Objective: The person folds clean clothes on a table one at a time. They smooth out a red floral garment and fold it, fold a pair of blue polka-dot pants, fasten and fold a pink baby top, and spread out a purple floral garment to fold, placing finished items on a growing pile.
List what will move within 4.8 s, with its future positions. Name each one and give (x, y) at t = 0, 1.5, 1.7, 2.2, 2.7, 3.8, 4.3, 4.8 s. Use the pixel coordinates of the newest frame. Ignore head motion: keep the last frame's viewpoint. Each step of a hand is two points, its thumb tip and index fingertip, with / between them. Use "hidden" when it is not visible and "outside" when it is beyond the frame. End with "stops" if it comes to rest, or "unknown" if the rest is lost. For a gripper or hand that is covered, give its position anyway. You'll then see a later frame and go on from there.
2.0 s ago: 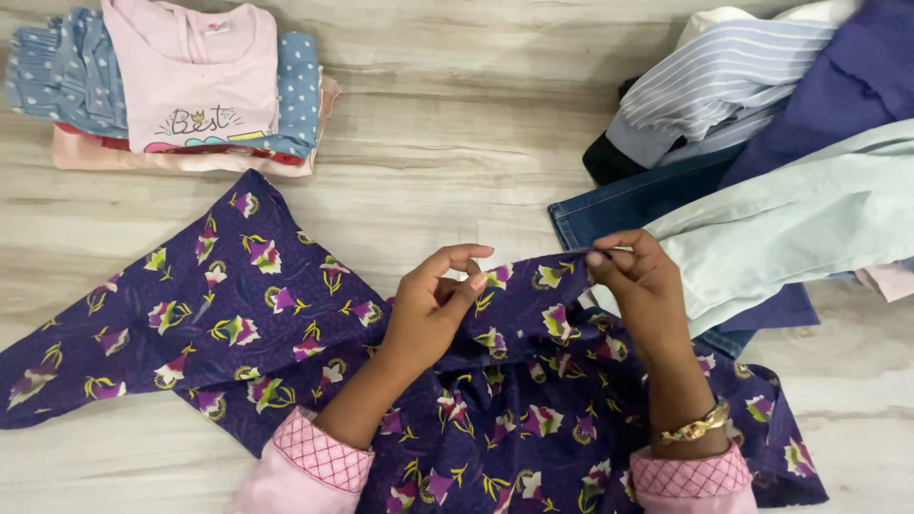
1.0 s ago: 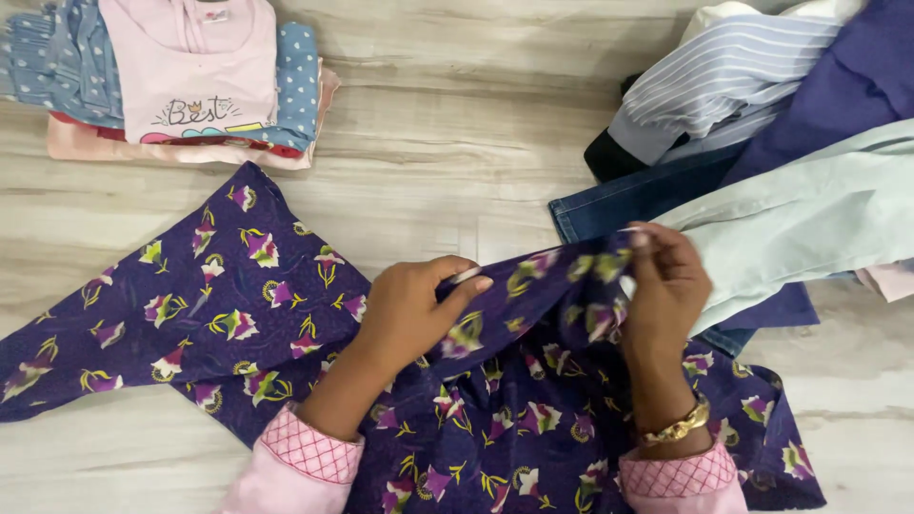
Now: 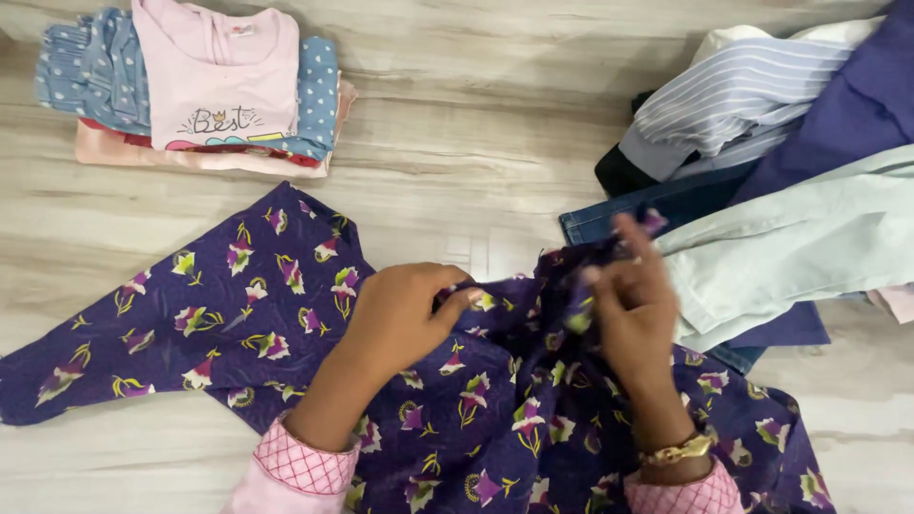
purple floral garment: (464, 393) (477, 378) (482, 382) (468, 395) (462, 400) (479, 403) (484, 365) (470, 385)
left hand: (479, 297)/(466, 291) (437, 275)/(431, 266) (469, 306)/(478, 266) (493, 320)/(507, 282) (485, 311)/(499, 278) (510, 328)/(480, 329) (521, 298)/(500, 243) (424, 257)/(429, 231)
right hand: (588, 279)/(616, 229) (620, 274)/(628, 238) (604, 277)/(640, 246) (525, 339)/(518, 329) (497, 349)/(506, 324) (554, 314)/(557, 307) (479, 435)/(483, 429) (591, 476)/(581, 393)

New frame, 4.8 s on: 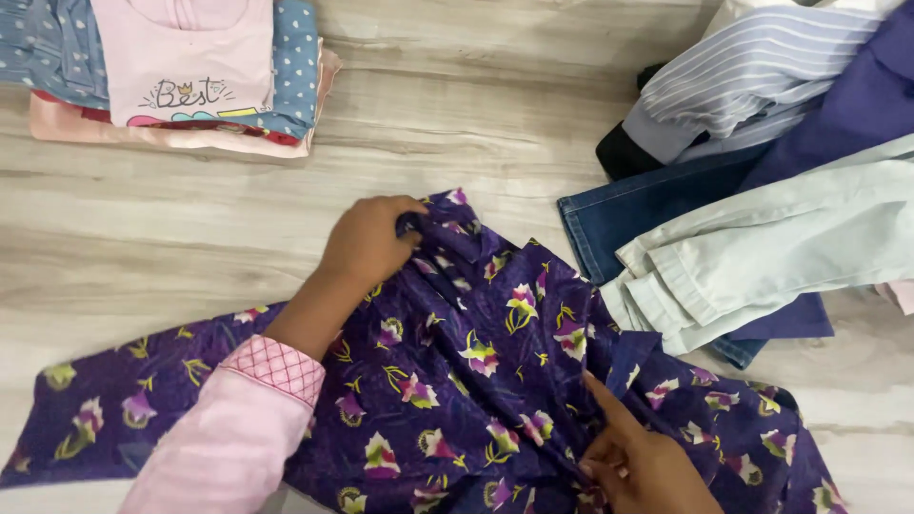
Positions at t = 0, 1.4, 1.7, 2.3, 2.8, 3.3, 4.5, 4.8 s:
purple floral garment: (464, 378) (570, 143) (477, 182) (423, 297) (386, 275) (392, 269) (401, 281) (401, 283)
left hand: (415, 242)/(420, 214) outside (18, 255)/(46, 195) (304, 456)/(313, 353) (488, 321)/(493, 301) (451, 297)/(461, 283) (348, 247)/(350, 241) (340, 248)/(339, 241)

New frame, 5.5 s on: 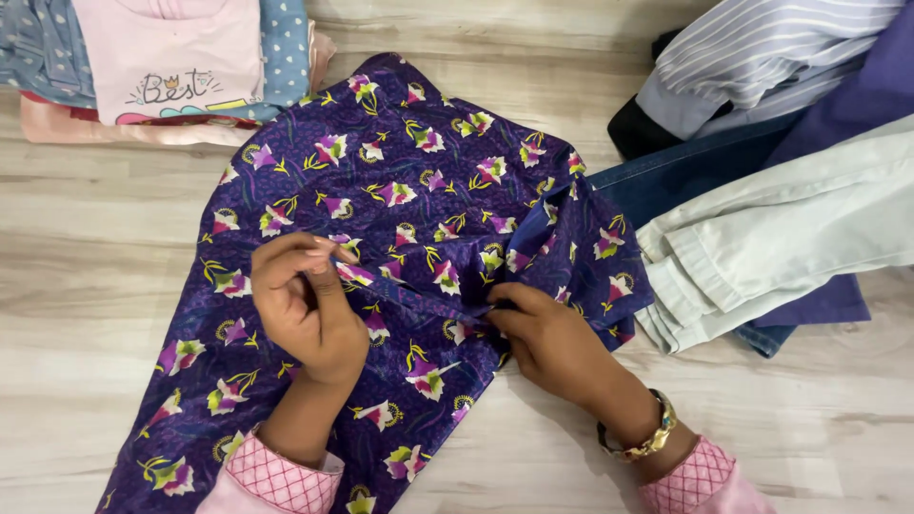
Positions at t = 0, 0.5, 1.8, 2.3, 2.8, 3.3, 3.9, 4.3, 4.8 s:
purple floral garment: (400, 271) (394, 276) (401, 270) (385, 270) (381, 260) (393, 264) (385, 270) (381, 270) (393, 276)
left hand: (326, 254)/(315, 254) (286, 236)/(273, 244) (298, 215)/(305, 197) (521, 345)/(512, 317) (465, 307)/(477, 291) (378, 284)/(378, 276) (309, 268)/(298, 264) (299, 265)/(290, 260) (301, 300)/(295, 290)
right hand: (513, 336)/(487, 317) (569, 283)/(567, 269) (582, 278)/(584, 262) (538, 331)/(535, 317) (560, 313)/(556, 286) (571, 308)/(559, 271) (521, 353)/(501, 328) (529, 350)/(505, 303) (601, 286)/(600, 255)

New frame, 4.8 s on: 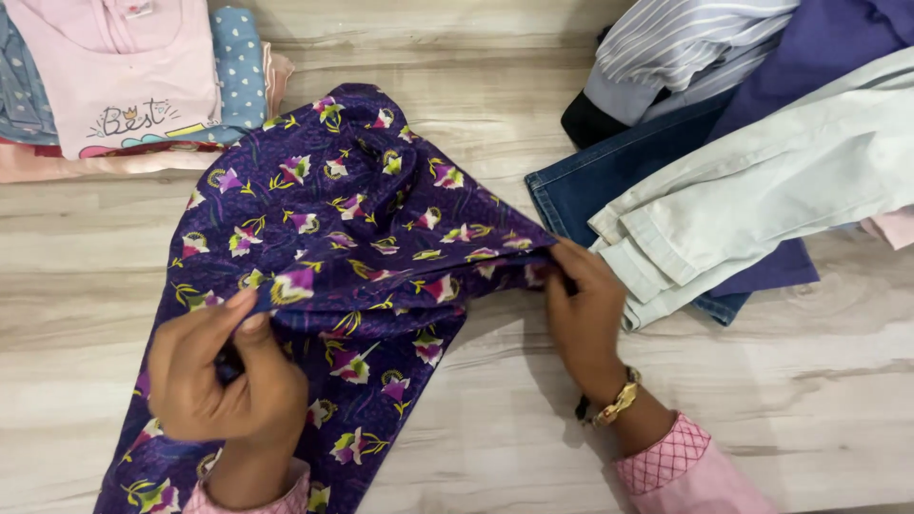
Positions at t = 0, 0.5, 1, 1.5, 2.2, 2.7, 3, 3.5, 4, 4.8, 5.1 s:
purple floral garment: (343, 278) (345, 307) (387, 257) (460, 249) (422, 311) (428, 286) (437, 270) (418, 236) (410, 227) (412, 277) (412, 287)
left hand: (247, 308)/(241, 300) (307, 444)/(266, 394) (341, 288)/(351, 261) (281, 413)/(305, 389) (280, 269)/(228, 232) (301, 200)/(277, 202) (301, 127)/(258, 122) (201, 91)/(179, 38) (129, 41)/outside (351, 490)/(366, 474) (363, 505)/(352, 472)
right hand: (554, 271)/(549, 241) (598, 337)/(574, 294) (559, 327)/(553, 309) (652, 438)/(636, 417) (565, 246)/(572, 208) (542, 113)/(569, 76) (557, 101)/(568, 90) (662, 7)/(660, 6) (652, 36)/(668, 15) (599, 469)/(579, 449) (598, 490)/(602, 449)

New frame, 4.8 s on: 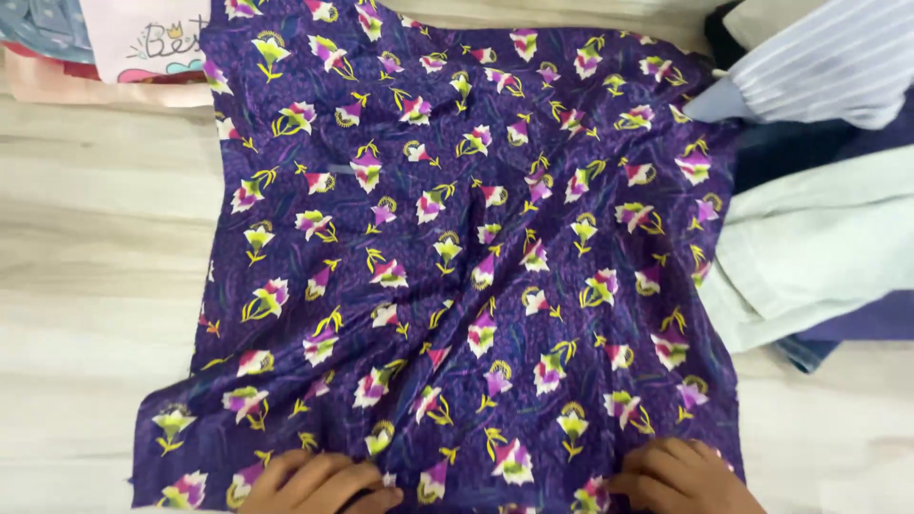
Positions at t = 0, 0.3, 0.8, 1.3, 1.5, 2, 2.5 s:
purple floral garment: (457, 271) (459, 284) (452, 290) (443, 290) (439, 288) (459, 290) (456, 294)
left hand: (373, 497)/(391, 483) outside/(378, 480) outside/(367, 496) outside/(355, 507) outside/(355, 501) (238, 510)/(250, 469) outside/(241, 500)
right hand: (634, 506)/(616, 482) outside/(647, 490) outside outside/(694, 513) outside outside outside/(738, 507)

